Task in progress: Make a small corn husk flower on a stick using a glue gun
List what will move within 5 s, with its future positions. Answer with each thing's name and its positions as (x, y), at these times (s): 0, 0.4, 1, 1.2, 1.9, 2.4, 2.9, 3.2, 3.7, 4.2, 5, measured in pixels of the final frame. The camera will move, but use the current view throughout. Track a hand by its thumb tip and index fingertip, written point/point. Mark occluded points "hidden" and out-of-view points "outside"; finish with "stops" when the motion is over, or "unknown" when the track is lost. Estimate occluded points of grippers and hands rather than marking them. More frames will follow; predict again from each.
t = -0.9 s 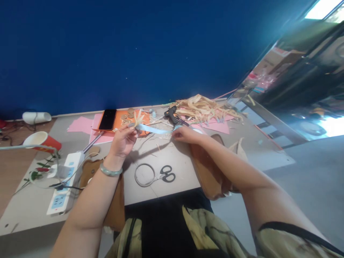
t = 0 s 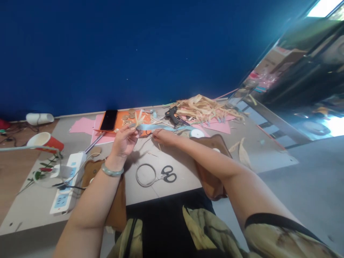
corn husk flower on a stick: (138, 122) (138, 123) (139, 122) (139, 122) (139, 123) (139, 123) (140, 123) (145, 126) (147, 125) stops
light blue ribbon: (163, 128) (166, 137) (166, 135) (165, 132) (164, 127) (164, 126) (163, 125) (164, 138) (161, 136) stops
left hand: (136, 128)/(134, 130) (136, 129)/(134, 129) (137, 129)/(134, 130) (136, 129)/(134, 130) (136, 129)/(134, 131) (137, 129)/(134, 130) (137, 130)/(135, 130) (141, 132)/(139, 133) (145, 131)/(144, 134) (144, 129)/(144, 130) (145, 128)/(146, 127)
right hand: (154, 139)/(154, 139) (146, 148)/(143, 144) (162, 146)/(163, 145) (163, 140)/(164, 140) (166, 133)/(166, 134) (169, 135)/(166, 135) (170, 134)/(169, 135) (174, 138)/(170, 137) (159, 128)/(151, 122) (146, 127)/(147, 127) (147, 127)/(149, 127)

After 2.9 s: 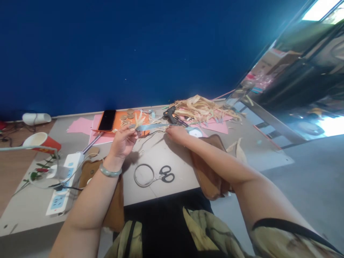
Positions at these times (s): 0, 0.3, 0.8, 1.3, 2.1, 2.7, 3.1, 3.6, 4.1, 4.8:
corn husk flower on a stick: (138, 123) (143, 126) (146, 125) stops
light blue ribbon: (161, 125) (162, 138) (159, 136) (158, 135) (158, 137) (157, 138) (179, 132) stops
left hand: (135, 130)/(133, 130) (139, 132)/(137, 133) (143, 131)/(142, 134) (142, 129)/(143, 130) (143, 128)/(144, 127) (142, 128)/(142, 127) (142, 128)/(141, 126) (142, 129)/(142, 126) (142, 130)/(142, 127) (144, 134)/(145, 128)
right hand: (168, 134)/(167, 136) (173, 138)/(168, 137) (157, 128)/(149, 122) (145, 127)/(145, 127) (146, 127)/(147, 127) stops

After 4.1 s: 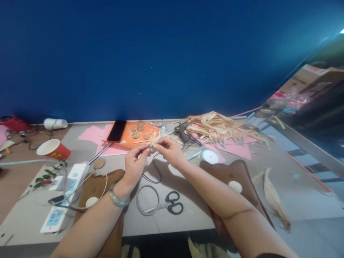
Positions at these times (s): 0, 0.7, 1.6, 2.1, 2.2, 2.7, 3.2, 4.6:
left hand: (150, 149)/(150, 144) (152, 153)/(154, 147) (148, 147)/(150, 149) (151, 148)/(149, 148) (151, 148)/(149, 148) (152, 148)/(149, 147) (150, 147)/(147, 148) (150, 156)/(151, 153)

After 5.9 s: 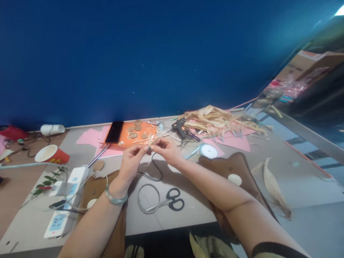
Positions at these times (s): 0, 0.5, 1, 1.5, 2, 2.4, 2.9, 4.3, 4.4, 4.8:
left hand: (148, 147)/(149, 151) (148, 147)/(146, 148) (146, 147)/(145, 148) (145, 148)/(144, 148) (146, 151)/(147, 150) (147, 153)/(150, 148) (148, 155)/(151, 149) (151, 152)/(146, 150) stops
right hand: (150, 146)/(153, 150) (149, 147)/(151, 149) (149, 147)/(151, 148) (150, 147)/(148, 147) (149, 148)/(150, 150) (150, 148)/(152, 149) (151, 149)/(152, 151) (153, 149)/(150, 150) (152, 151)/(149, 151) (152, 153)/(148, 152)

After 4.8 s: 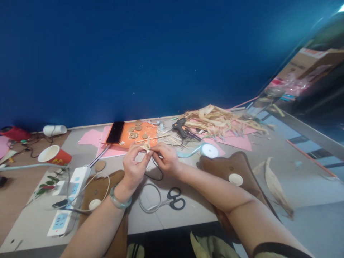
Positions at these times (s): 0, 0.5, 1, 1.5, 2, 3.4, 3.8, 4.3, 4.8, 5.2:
corn husk flower on a stick: (147, 147) (147, 146) (148, 147) (147, 149) (148, 148) (147, 147) (150, 153) (153, 157) (151, 151) (153, 152)
light blue ribbon: (187, 155) (187, 155) (188, 155) (189, 153) (189, 153) (192, 152) (195, 151) stops
left hand: (151, 152)/(147, 152) (148, 151)/(146, 153) (150, 153)/(146, 149) (141, 149)/(142, 152) (142, 147)/(141, 151) (136, 141)/(141, 145) (152, 159)/(151, 156) (157, 165)/(155, 164) (154, 160)/(149, 153) (152, 159)/(147, 156)
right hand: (153, 153)/(148, 152) (151, 154)/(148, 154) (151, 152)/(150, 152) (152, 150)/(151, 152) (154, 148)/(154, 149) (150, 151)/(153, 151) (154, 158)/(155, 156) (156, 165)/(155, 162) (155, 155)/(155, 154) (154, 158)/(154, 156)

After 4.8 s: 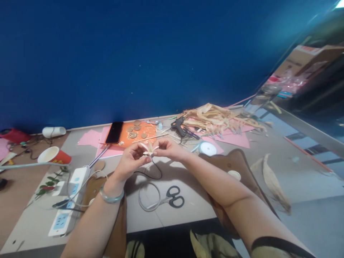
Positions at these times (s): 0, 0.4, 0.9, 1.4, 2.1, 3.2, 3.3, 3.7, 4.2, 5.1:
corn husk flower on a stick: (149, 150) (151, 151) (147, 148) (145, 146) (145, 145) (144, 142) (144, 142) (145, 142) (144, 143) (148, 146)
left hand: (152, 159)/(148, 152) (151, 158)/(146, 155) (149, 155)/(146, 153) (150, 152)/(145, 151) (148, 150)/(143, 151) (149, 148)/(145, 149) (149, 148)/(145, 149) (150, 147)/(146, 150) (149, 148)/(145, 150) (151, 153)/(151, 150)
right hand: (153, 154)/(154, 153) (152, 157)/(153, 155) (149, 153)/(152, 154) (151, 151)/(150, 152) (151, 150)/(150, 151) (149, 145)/(151, 144) (149, 148)/(148, 141) (148, 149)/(151, 151) (147, 152)/(149, 152) (149, 153)/(153, 153)

